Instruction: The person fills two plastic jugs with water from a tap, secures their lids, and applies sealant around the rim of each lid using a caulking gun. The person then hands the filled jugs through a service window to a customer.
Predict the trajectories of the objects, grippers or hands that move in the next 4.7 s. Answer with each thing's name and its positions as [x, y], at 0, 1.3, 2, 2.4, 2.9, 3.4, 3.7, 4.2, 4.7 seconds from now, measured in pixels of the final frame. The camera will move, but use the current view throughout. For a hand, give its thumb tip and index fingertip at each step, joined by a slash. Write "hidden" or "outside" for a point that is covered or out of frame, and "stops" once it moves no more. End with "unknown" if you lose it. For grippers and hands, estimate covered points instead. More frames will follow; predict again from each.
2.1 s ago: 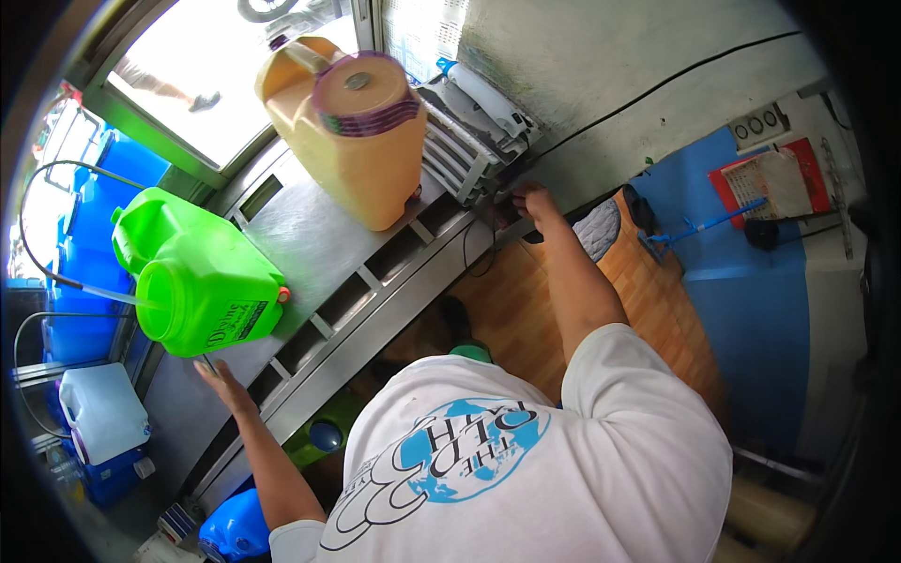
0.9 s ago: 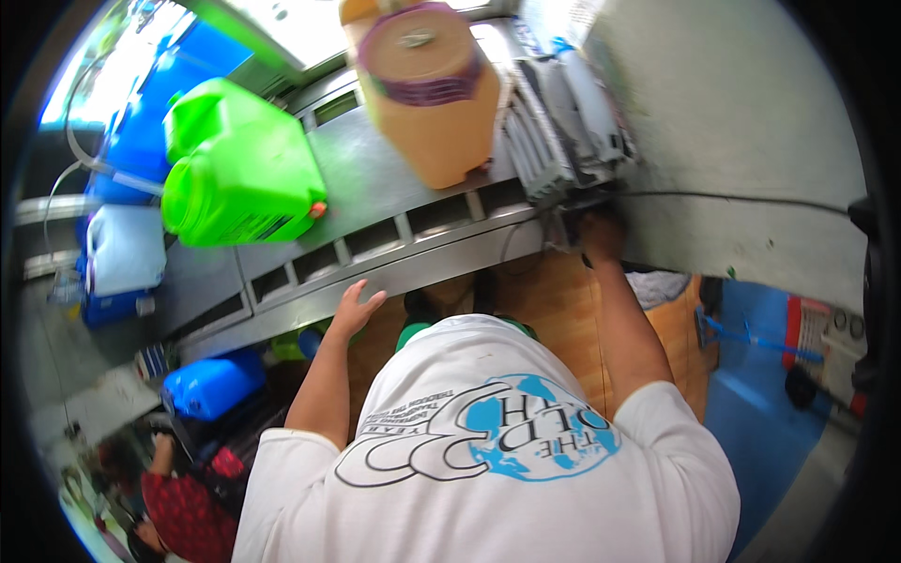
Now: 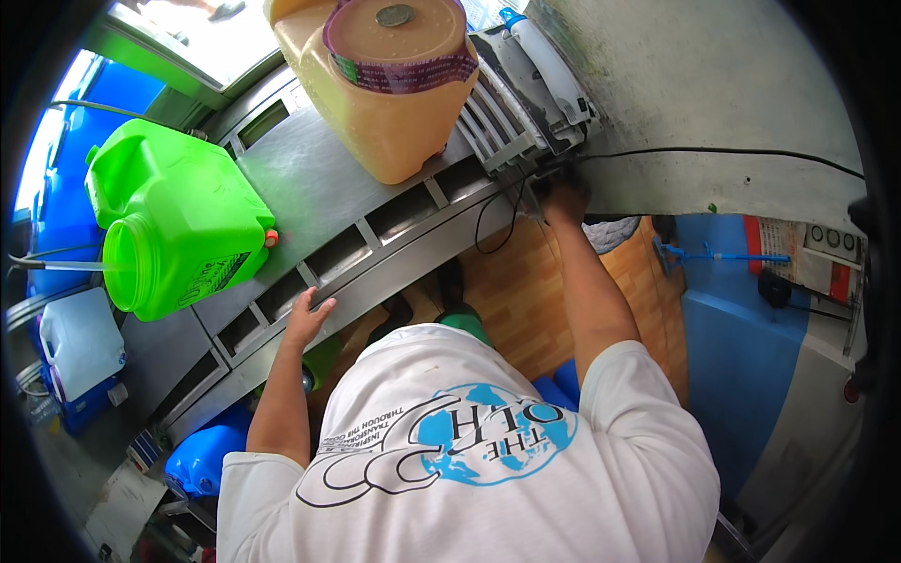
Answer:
white heat gun with blue nozzle: [549, 66] [549, 66] [549, 66] [549, 66] [549, 66] [555, 62] [579, 119] [360, 256] [304, 239]
small purple shrink seal: hidden [402, 235] [303, 247] [291, 233] [291, 248] [289, 239] stops
left hand: [333, 302]/[314, 288] [395, 231]/[397, 234] [300, 254]/[305, 258] [289, 251]/[299, 256] [293, 246]/[296, 246] [282, 247]/[287, 243] [267, 247]/[282, 237] [270, 238]/[283, 233] [270, 236]/[281, 235]
right hand: [544, 182]/[554, 170] [410, 223]/[411, 219] [300, 235]/[304, 236] [289, 225]/[292, 224] [343, 222]/[344, 215] [565, 96]/[588, 75] [594, 142]/[593, 136] [398, 268]/[391, 254] [330, 247]/[330, 234]

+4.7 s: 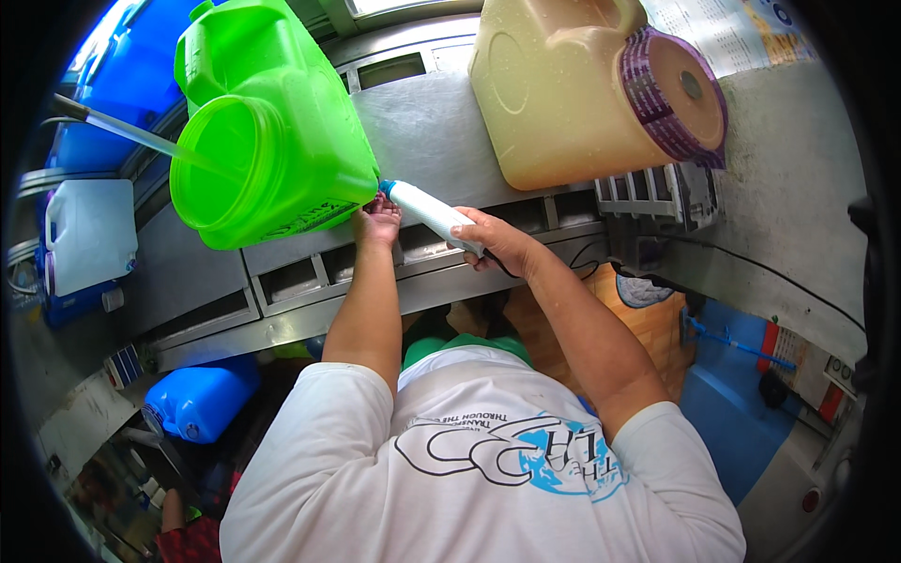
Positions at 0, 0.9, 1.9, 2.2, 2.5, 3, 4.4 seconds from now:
white heat gun with blue nozzle: [434, 215] [434, 224] [441, 219] [445, 196] [445, 204] [433, 228] [457, 279]
left hand: [356, 190]/[368, 194] [362, 187]/[369, 189] [348, 190]/[361, 194] [341, 194]/[357, 200] [342, 196]/[354, 202] [344, 188]/[360, 190] [397, 317]/[379, 259]
right hand: [454, 234]/[444, 217] [453, 251]/[449, 230] [459, 237]/[446, 224] [458, 212]/[443, 203] [462, 218]/[445, 213] [452, 246]/[439, 230] [473, 292]/[479, 251]

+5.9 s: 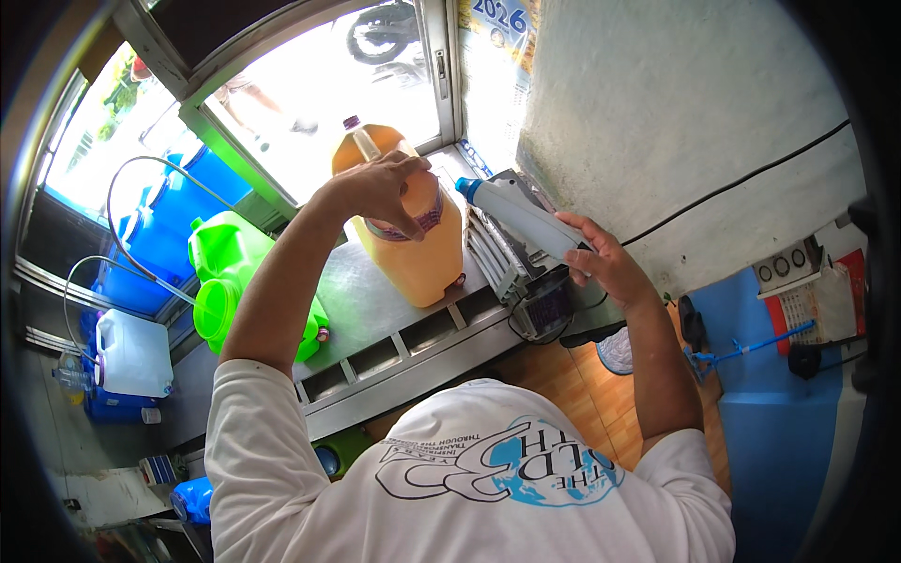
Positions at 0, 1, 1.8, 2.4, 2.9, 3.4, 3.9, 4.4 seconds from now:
white heat gun with blue nozzle: [524, 220] [519, 222] [514, 199] [510, 189] [490, 169] [478, 158] [466, 153] [440, 152]
left hand: [411, 239]/[426, 164] [416, 231]/[424, 166] [420, 229]/[426, 167] [429, 234]/[429, 167] [424, 228]/[414, 144] [417, 250]/[358, 170] [424, 246]/[363, 173] [422, 239]/[366, 173]
right hand: [566, 255]/[555, 222] [566, 254]/[552, 217] [558, 225]/[545, 194] [554, 210]/[540, 180] [534, 190]/[521, 160] [520, 168]/[508, 143] [503, 161]/[494, 136] [475, 159]/[470, 136]

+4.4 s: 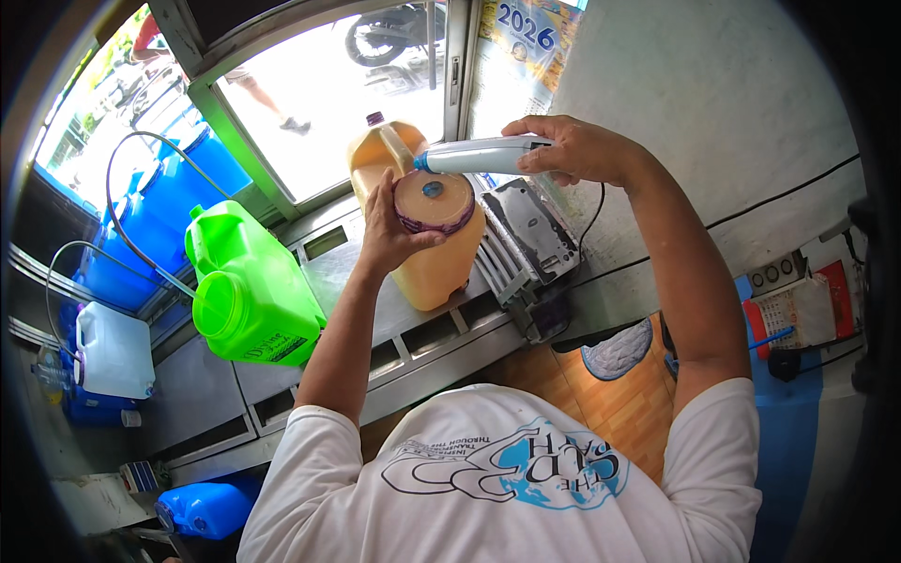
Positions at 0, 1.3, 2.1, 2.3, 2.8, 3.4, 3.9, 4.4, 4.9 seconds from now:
white heat gun with blue nozzle: [483, 156] [555, 244] [535, 256] [522, 261] [478, 248] [456, 178] [520, 286] [532, 274] [506, 295]
left hand: [442, 241]/[388, 171] [444, 241]/[386, 174] [451, 242]/[391, 175] [452, 243]/[392, 174] [457, 243]/[396, 172] [441, 237]/[396, 172] [390, 177]/[399, 156] [390, 185]/[390, 165] [384, 195]/[387, 172]
right hand: [521, 167]/[508, 144] [600, 280]/[586, 239] [587, 303]/[572, 254] [575, 308]/[563, 253] [527, 292]/[514, 228] [494, 206]/[490, 161] [569, 328]/[563, 284] [566, 326]/[562, 285] [549, 339]/[545, 297]

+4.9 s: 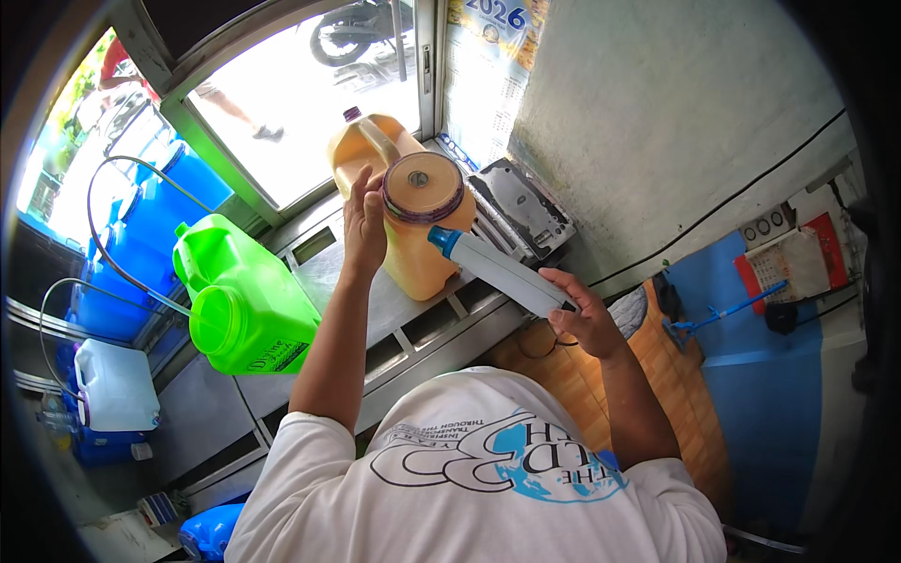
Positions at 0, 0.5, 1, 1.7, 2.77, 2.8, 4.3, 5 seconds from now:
white heat gun with blue nozzle: [504, 273] [521, 264] [500, 273] [504, 271] [506, 277] [499, 279] [522, 150] [539, 185]
left hand: [369, 188]/[369, 165] [364, 201]/[361, 172] [375, 183]/[373, 156] [373, 196]/[366, 169] [354, 221]/[358, 183] [353, 222]/[358, 183] [436, 236]/[391, 160] [410, 237]/[390, 172]
right hand: [553, 312]/[543, 272] [556, 317]/[550, 275] [546, 317]/[542, 276] [545, 318]/[544, 274] [537, 332]/[545, 284] [530, 336]/[538, 289] [576, 167]/[551, 150] [549, 202]/[549, 183]

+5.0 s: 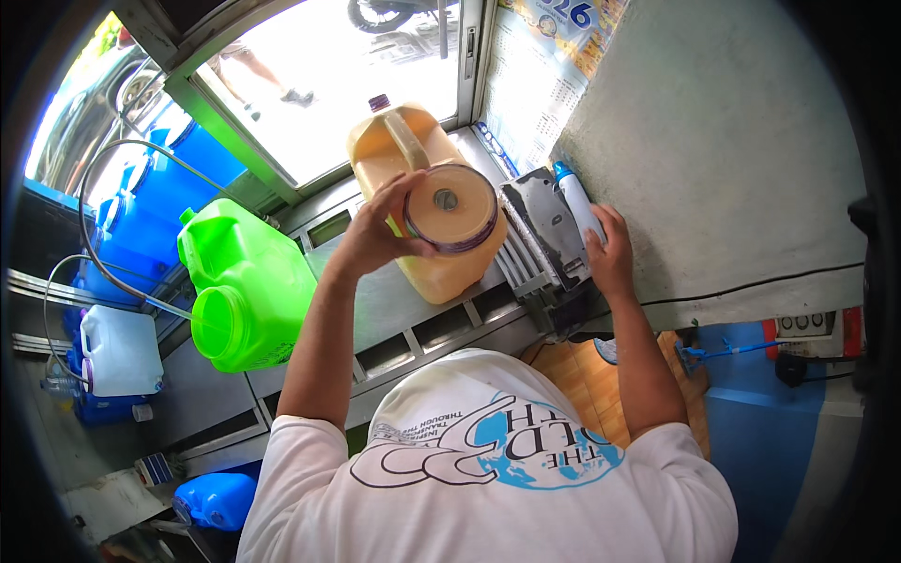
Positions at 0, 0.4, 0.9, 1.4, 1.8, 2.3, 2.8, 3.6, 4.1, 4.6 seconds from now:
left hand: [433, 254]/[419, 176] [443, 247]/[418, 177] [417, 239]/[373, 172] [448, 258]/[405, 170] [456, 249]/[415, 164] [454, 256]/[414, 166] [458, 254]/[431, 147] [438, 256]/[417, 152] [448, 257]/[432, 150] [468, 252]/[457, 149]
right hand: [589, 230]/[592, 208] [467, 179]/[461, 171] [504, 176]/[489, 165] [489, 174]/[477, 161] [485, 174]/[472, 164] [492, 181]/[476, 170] [494, 191]/[483, 172] [493, 198]/[483, 179] [495, 201]/[488, 176] [496, 191]/[489, 169]

